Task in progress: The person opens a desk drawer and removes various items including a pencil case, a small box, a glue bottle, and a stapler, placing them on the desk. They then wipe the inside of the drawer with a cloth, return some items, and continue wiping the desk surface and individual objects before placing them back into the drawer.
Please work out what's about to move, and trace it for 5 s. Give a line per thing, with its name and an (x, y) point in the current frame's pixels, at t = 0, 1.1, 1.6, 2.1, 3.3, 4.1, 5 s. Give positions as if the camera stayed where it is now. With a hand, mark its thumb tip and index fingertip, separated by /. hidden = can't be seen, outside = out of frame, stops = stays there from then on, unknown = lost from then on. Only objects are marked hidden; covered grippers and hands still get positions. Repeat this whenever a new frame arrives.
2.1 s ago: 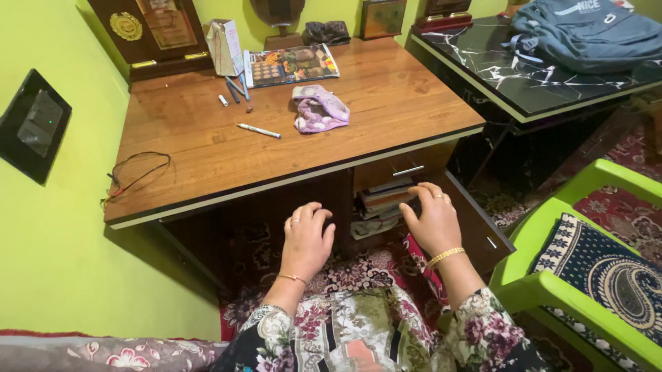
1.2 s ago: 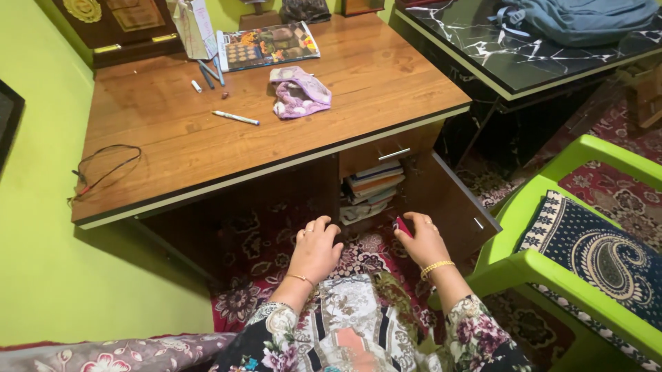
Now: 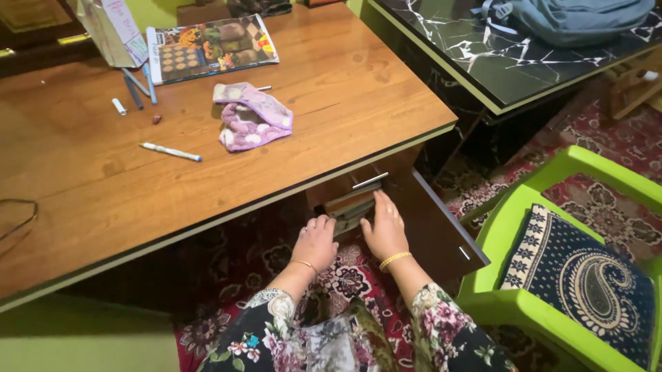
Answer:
desk drawer: (364, 182) (397, 213) (401, 221) (402, 226) (394, 218) stops
clear plastic marker case: hidden (391, 175) (391, 175) (391, 175) (386, 183) (421, 180) (301, 60)
left hand: (337, 247)/(333, 221) (385, 279)/(372, 272) (393, 291)/(378, 282) (392, 291)/(379, 274) (364, 224)/(364, 223) (350, 227)/(348, 226) (302, 188)/(299, 153)
right hand: (363, 221)/(378, 192) (398, 277)/(415, 273) (405, 285)/(420, 281) (411, 290)/(424, 275) (386, 200)/(399, 177) (436, 220)/(444, 180) (292, 103)/(320, 69)

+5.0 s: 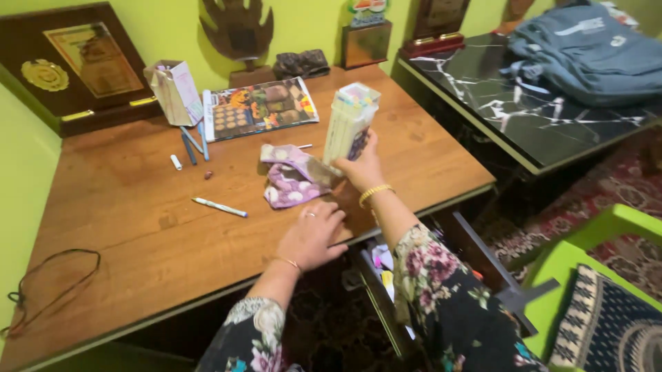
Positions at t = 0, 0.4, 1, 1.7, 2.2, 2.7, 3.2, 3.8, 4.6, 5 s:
clear plastic marker case: (350, 126) (317, 105) (283, 129) stops
yellow colour pencil box: (410, 280) (410, 280) (410, 280) (410, 280) (396, 289) (427, 261) (334, 177) (242, 193) stops
left hand: (343, 248)/(342, 213) (330, 247)/(334, 220) (351, 242)/(344, 217) (350, 246)/(340, 217) stops
right hand: (336, 163)/(363, 131) (310, 136)/(336, 110) (317, 144)/(336, 121) (413, 293)/(404, 283) (404, 294)/(396, 269) (432, 258)/(427, 253) (342, 178)/(337, 169) (275, 196)/(269, 178) (469, 294)/(461, 272) (465, 308)/(462, 290)

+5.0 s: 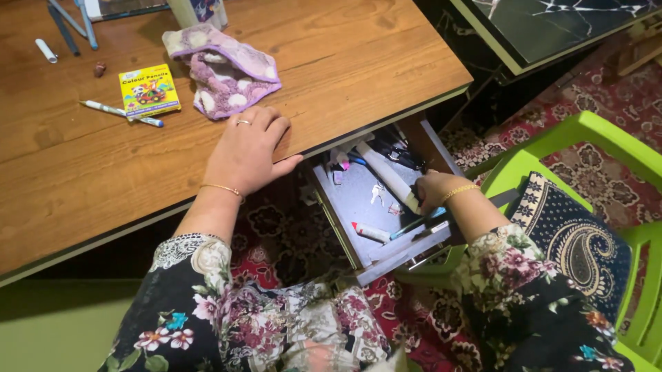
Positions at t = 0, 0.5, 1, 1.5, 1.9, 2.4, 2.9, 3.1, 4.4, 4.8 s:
white glue bottle with red cap: (371, 232) (367, 229) (376, 209) (256, 113) (190, 67) (169, 66) stops
small orange-red container: (424, 208) (412, 219) (400, 229) (286, 134) (237, 117) (181, 98) stops
white sheet of paper: (386, 176) (386, 176) (386, 176) (386, 176) (386, 176) (386, 176) (386, 176) (386, 176) (422, 196) (404, 215)
crumpled white and pink paper: (340, 159) (340, 159) (340, 159) (340, 159) (340, 159) (340, 159) (340, 159) (349, 159) (430, 150) (458, 140)
right hand: (422, 216)/(421, 198) (365, 225)/(361, 221) (379, 227)/(386, 215) (264, 120)/(250, 96) (201, 88)/(210, 76) (356, 94)/(350, 85) (372, 168)/(383, 142) (361, 165)/(377, 142) (430, 143)/(423, 135) (458, 130)/(457, 119)

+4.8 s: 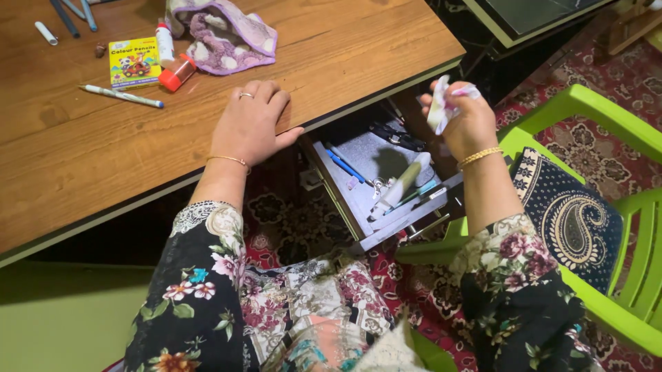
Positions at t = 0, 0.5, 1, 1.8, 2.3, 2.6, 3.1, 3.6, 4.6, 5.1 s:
white sheet of paper: (400, 187) (391, 193) (399, 195) (421, 117) (417, 156) (414, 163) (415, 174) (410, 171) (377, 224) (375, 179)
crumpled white and pink paper: (448, 101) (400, 178) (405, 180) (464, 142) (488, 200) (485, 202) (503, 221) (515, 244) outside (449, 343)
left hand: (300, 131)/(284, 101) (299, 133)/(282, 100) (299, 134)/(283, 102) (348, 128)/(333, 104) (396, 163)/(388, 157) (387, 162)/(377, 157) (382, 152)/(375, 147) (363, 142)/(355, 141) (332, 139)/(328, 124) (328, 144)/(335, 134)
right hand: (449, 100)/(448, 89) (406, 191)/(394, 172) (412, 196)/(408, 174) (425, 126)/(427, 121) (438, 143)/(422, 132) (421, 159)/(413, 143) (434, 164)/(427, 156) (439, 170)/(428, 160) (395, 266)/(398, 257) (392, 231)/(398, 219)

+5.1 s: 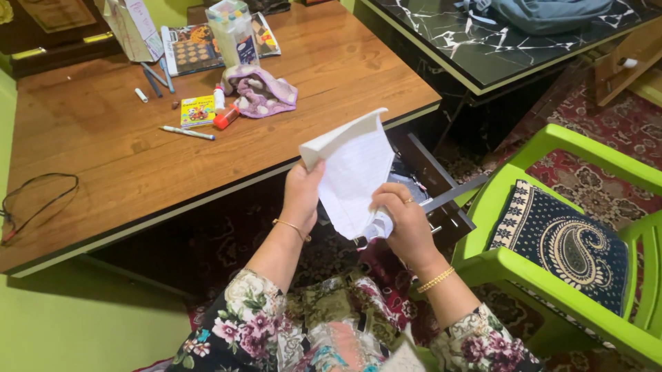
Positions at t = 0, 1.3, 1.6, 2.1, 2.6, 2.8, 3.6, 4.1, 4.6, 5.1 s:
white sheet of paper: (352, 170) (360, 226) (345, 225) (342, 222) (359, 181) (372, 190) (353, 201) (335, 153) (323, 46) hidden
crumpled white and pink paper: (378, 226) (375, 172) (372, 186) (360, 182) (336, 223) (347, 224) (353, 203) (335, 153) (323, 46) hidden
left hand: (323, 159)/(329, 154) (372, 187)/(360, 174) (358, 182)/(353, 186) (361, 188)/(344, 178) (339, 188)/(338, 193) (348, 212)/(347, 211) (373, 202)/(359, 181) (352, 139)/(346, 158) (364, 65)/(348, 32) (345, 194)/(347, 193)
right hand: (373, 220)/(374, 206) (375, 183)/(379, 169) (391, 173)/(380, 169) (362, 186)/(365, 180) (381, 182)/(350, 167) (374, 176)/(359, 167) (402, 161)/(341, 161) (392, 152)/(381, 146) (403, 176)/(404, 172) (410, 175)/(406, 164)

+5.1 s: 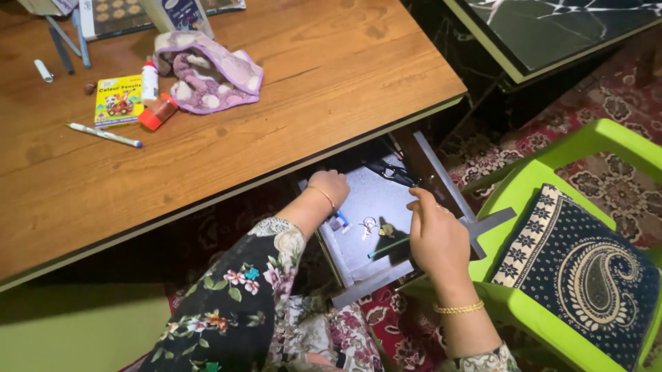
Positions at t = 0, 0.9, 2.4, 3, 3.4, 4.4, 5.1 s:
bunch of blue, black and grey pens: (357, 196) (367, 216) (266, 40) (194, 76) (182, 95) stops
purple spotted cloth: (209, 72) (209, 72) (195, 67) (130, 64) stops
left hand: (336, 197)/(339, 193) (344, 214)/(345, 211) (272, 56)/(261, 55) (215, 91)/(169, 62) (400, 206)/(395, 197) (360, 200)/(369, 189) (369, 202)/(374, 186)
right hand: (416, 209)/(413, 192) (406, 206)/(408, 200) (403, 214)/(412, 218) (401, 216)/(410, 219) (411, 212)/(414, 212) (411, 210)/(413, 215) (455, 203)/(442, 202)

